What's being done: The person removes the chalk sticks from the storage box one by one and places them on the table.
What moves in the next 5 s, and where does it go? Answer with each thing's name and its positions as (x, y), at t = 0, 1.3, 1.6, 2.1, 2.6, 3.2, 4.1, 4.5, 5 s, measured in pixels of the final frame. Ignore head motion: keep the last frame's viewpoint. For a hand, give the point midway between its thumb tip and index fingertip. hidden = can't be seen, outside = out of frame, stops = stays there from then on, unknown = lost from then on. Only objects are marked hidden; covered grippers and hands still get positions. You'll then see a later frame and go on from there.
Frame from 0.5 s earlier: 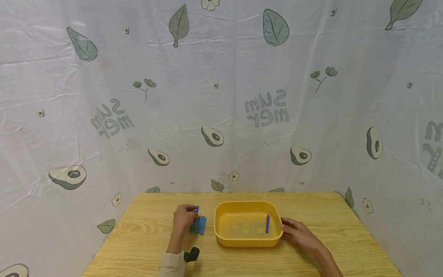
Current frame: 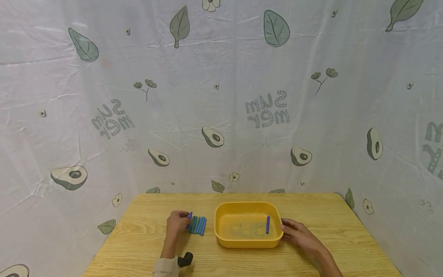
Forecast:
left hand: (193, 218) (195, 217) (204, 213) (213, 208) (224, 205) (237, 204) (258, 209) (266, 214) (273, 218)

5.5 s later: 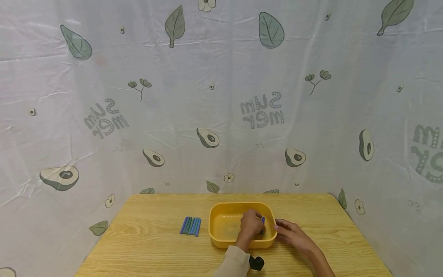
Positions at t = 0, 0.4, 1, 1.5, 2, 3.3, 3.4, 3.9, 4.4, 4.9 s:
blue chalk stick: (262, 225) (263, 225) (263, 222) (257, 220) (244, 214) (210, 208) (207, 209) (194, 213) (183, 219) (181, 222)
left hand: (267, 222) (267, 222) (267, 221) (262, 218) (249, 212) (215, 206) (212, 206) (198, 211) (186, 218) (185, 221)

